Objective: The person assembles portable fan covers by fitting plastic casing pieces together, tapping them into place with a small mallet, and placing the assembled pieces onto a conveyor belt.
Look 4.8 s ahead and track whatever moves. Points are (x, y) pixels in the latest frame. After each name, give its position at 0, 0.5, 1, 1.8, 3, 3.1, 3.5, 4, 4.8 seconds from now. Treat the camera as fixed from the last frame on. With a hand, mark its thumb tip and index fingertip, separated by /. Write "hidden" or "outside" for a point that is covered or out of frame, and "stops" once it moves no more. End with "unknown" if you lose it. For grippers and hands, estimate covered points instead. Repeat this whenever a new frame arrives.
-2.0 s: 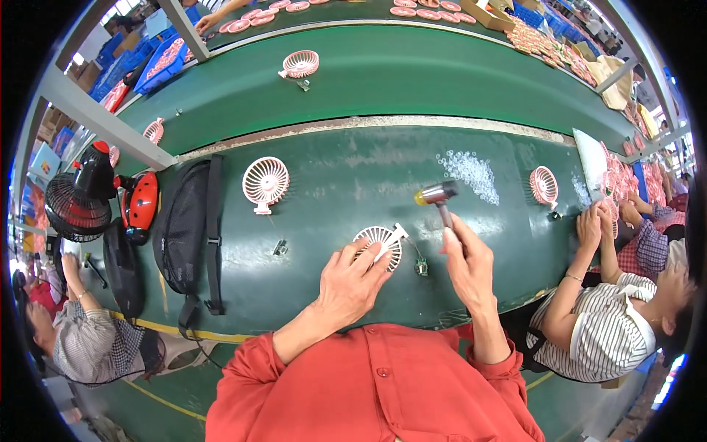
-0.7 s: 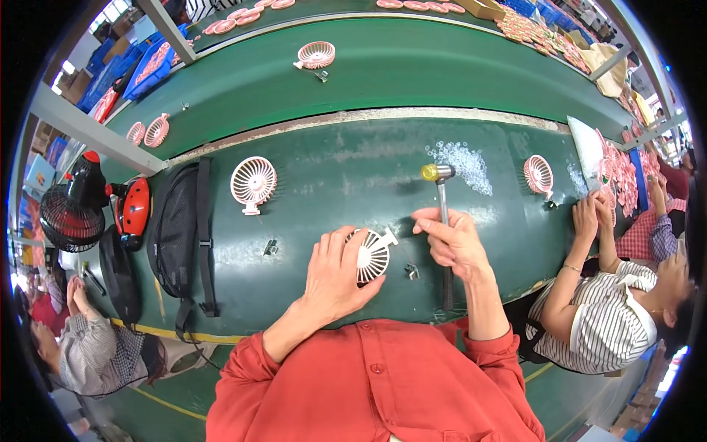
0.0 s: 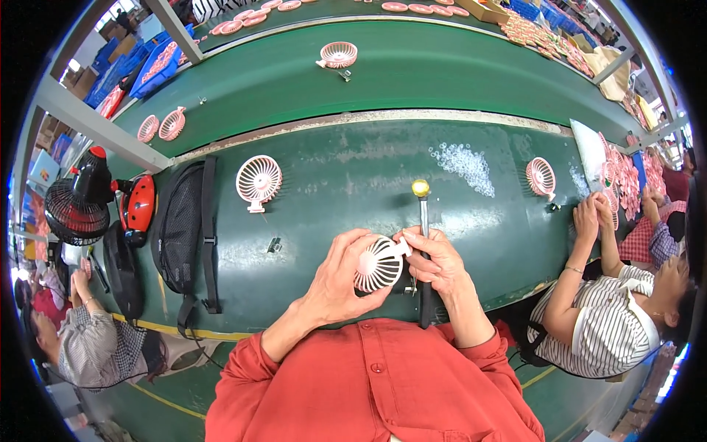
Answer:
small mallet with yellow tip: (424, 227) (425, 225) (454, 205) (432, 232) (422, 201) (419, 201) (405, 202) (387, 245) (369, 267)
pink round fan cover: (378, 264) (384, 252) (330, 157) (380, 50) stops
pink round fan cover: (172, 125) (172, 125) (172, 125) (210, 112) (364, 215) (359, 215) (351, 213) (341, 214) (350, 233)
left hand: (383, 286)/(378, 237) (385, 280)/(380, 231) (362, 181)/(350, 145) (223, 127)/(211, 114) (352, 243)/(363, 227) (354, 237)/(372, 230) (362, 238)/(377, 233) (353, 239)/(365, 231) (358, 242)/(367, 253)
right hand: (410, 233)/(398, 240) (400, 241)/(400, 232) (431, 212)/(431, 207) (415, 239)/(407, 245) (403, 212)/(394, 218) (398, 211)/(391, 214) (383, 219)/(386, 217) (376, 268)/(377, 256) (378, 272)/(371, 258)

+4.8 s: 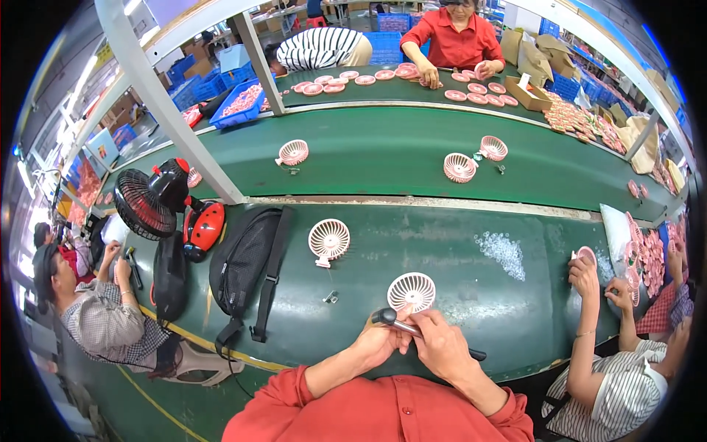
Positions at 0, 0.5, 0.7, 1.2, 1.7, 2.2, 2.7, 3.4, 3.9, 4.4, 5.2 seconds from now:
small mallet with yellow tip: (411, 329) (466, 286) (453, 288) (449, 314) (517, 266) (507, 263) (506, 272) (467, 293) (468, 296) (460, 312) (473, 294)
pink round fan cover: (411, 295) (414, 310) (412, 311) (416, 306) (409, 312) (402, 314) (409, 313) (431, 317) (429, 316) (427, 319) (416, 284)
left hand: (406, 308)/(411, 318) (412, 341)/(414, 323) (418, 336)/(427, 317) (416, 335)/(423, 319) (404, 341)/(412, 326) (407, 341)/(414, 326) (408, 342)/(413, 318) (431, 344)/(432, 298) (429, 340)/(428, 295) (424, 340)/(421, 296) (425, 293)/(415, 267)
right hand: (418, 335)/(414, 322) (444, 300)/(444, 303) (444, 299)/(450, 305) (459, 321)/(462, 310) (511, 270)/(513, 271) (496, 270)/(498, 273) (496, 279)/(497, 284) (459, 294)/(449, 302) (457, 298)/(446, 305) (443, 314)/(445, 303) (456, 301)/(457, 296)

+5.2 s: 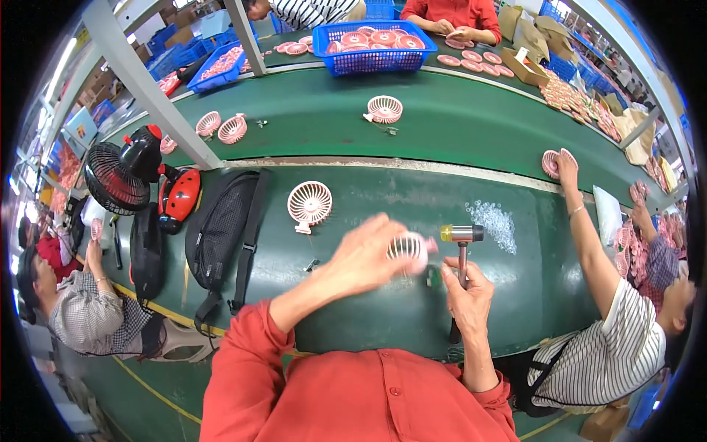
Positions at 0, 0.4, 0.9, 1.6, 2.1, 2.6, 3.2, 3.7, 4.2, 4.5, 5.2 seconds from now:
small mallet with yellow tip: (463, 264) (462, 271) (417, 268) (441, 237) (425, 272) (428, 278) (396, 294) (441, 255) (474, 272) (474, 259) (466, 255)
pink round fan cover: (405, 253) (463, 110) stops
pink round fan cover: (309, 203) (309, 197) (386, 286) (415, 266) (395, 248) (396, 246) (402, 259) (401, 280) (399, 275) (397, 282) (396, 289)
left hand: (411, 261)/(400, 233) (345, 198)/(316, 172) (397, 268)/(383, 239) (407, 278)/(420, 284) (393, 267)/(405, 269) (396, 269)/(398, 260) (390, 269)/(399, 282) (401, 311)/(406, 291) (402, 301)/(409, 285) (395, 307)/(401, 292) (397, 309)/(394, 268)
right hand: (444, 271)/(445, 265) (446, 275)/(442, 277) (406, 276)/(403, 281) (435, 241)/(435, 263) (411, 281)/(412, 285) (419, 297)/(420, 285) (404, 301)/(401, 285) (420, 264)/(422, 268) (462, 282)/(464, 266) (467, 265)/(468, 268) (447, 265)/(445, 264)

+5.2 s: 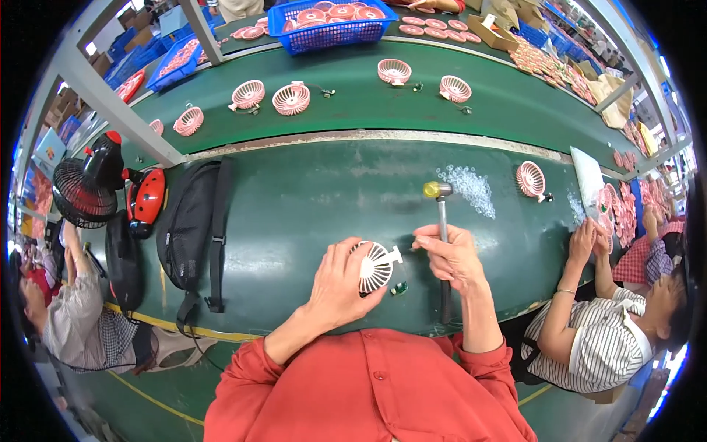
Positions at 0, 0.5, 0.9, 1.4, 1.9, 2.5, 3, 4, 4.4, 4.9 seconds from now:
small mallet with yellow tip: (443, 224) (424, 242) (430, 245) (448, 226) (477, 229) (441, 231) (425, 225) (406, 216) (392, 251) (395, 257)
pink round fan cover: (369, 266) (383, 279) (380, 277) (403, 258) (404, 82) stops
pink round fan cover: (292, 98) (292, 98) (292, 98) (292, 98) (292, 98) (363, 188) (361, 249) (364, 223) (351, 215) (365, 225)
left hand: (377, 286)/(369, 244) (386, 297)/(380, 250) (387, 292)/(377, 245) (392, 268)/(376, 229) (367, 127)/(363, 101) (389, 186)/(387, 188) (342, 240)/(343, 230) (369, 246)/(383, 252) (356, 239)/(370, 238) (365, 251)/(367, 244)
right hand: (424, 236)/(422, 235) (412, 245)/(402, 257) (408, 259)/(401, 252) (421, 236)/(420, 232) (453, 228)/(452, 222) (417, 240)/(422, 221) (419, 230)/(412, 244) (392, 225)/(391, 222) (378, 269)/(378, 256) (391, 270)/(392, 260)

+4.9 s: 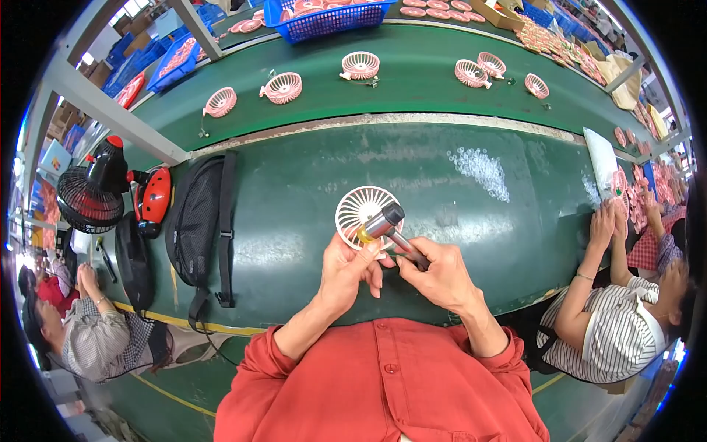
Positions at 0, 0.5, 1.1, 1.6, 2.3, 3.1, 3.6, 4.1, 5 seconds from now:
small mallet with yellow tip: (405, 245) (388, 265) (429, 213) (432, 238) (493, 188) (435, 228) (438, 231) (443, 220) (462, 240)
pink round fan cover: (368, 218) (368, 232) (378, 238) (386, 236) (381, 243) (395, 262) (393, 260) (387, 254) (259, 78)
pink round fan cover: (283, 87) (283, 87) (283, 87) (283, 87) (283, 87) (283, 87) (283, 87) (283, 87) (405, 69)
left hand: (374, 242)/(376, 233) (373, 237)/(386, 252) (393, 266)/(396, 247) (389, 265)/(393, 248) (383, 269)/(380, 242) (398, 281)/(392, 233) (400, 280)/(390, 232) (396, 270)/(372, 221) (396, 109)/(399, 82)
right hand: (402, 260)/(403, 249) (393, 270)/(387, 256) (416, 226)/(425, 232) (441, 246)/(444, 234) (492, 194)/(496, 194) (424, 233)/(414, 242) (421, 242)/(409, 242) (416, 238)/(412, 236) (445, 239)/(437, 235)

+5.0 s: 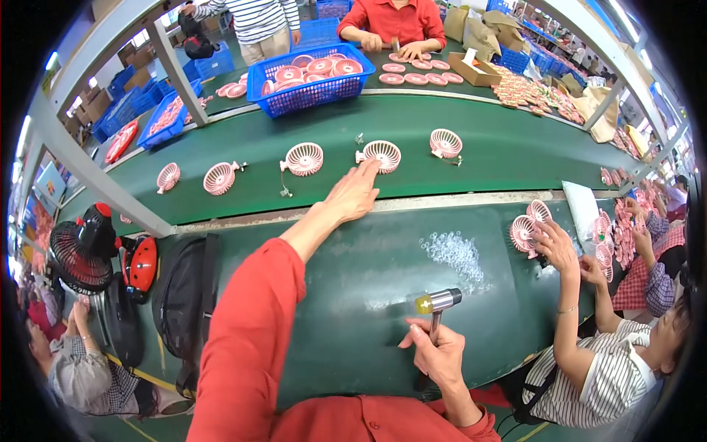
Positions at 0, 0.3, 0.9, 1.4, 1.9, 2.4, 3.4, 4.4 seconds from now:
small mallet with yellow tip: (435, 327) (446, 310) (423, 296) (418, 294) (392, 328) (393, 345) (382, 367) (382, 338)
pink round fan cover: (381, 156) (387, 174) (387, 304) (374, 315) (353, 292) (361, 298) (368, 308) (362, 293)
left hand: (375, 191)/(379, 162) (386, 192)/(383, 185) (360, 329)/(357, 314) (358, 333)/(364, 324) (350, 320)/(344, 308) (346, 322)/(352, 312) (363, 345)/(329, 301) (353, 326)/(337, 294)
right hand: (418, 327)/(410, 322) (429, 311)/(418, 309) (406, 301)/(401, 304) (403, 297)/(395, 297) (374, 338)/(372, 337) (377, 357)/(374, 346) (375, 353)/(373, 337) (372, 343)/(382, 316)

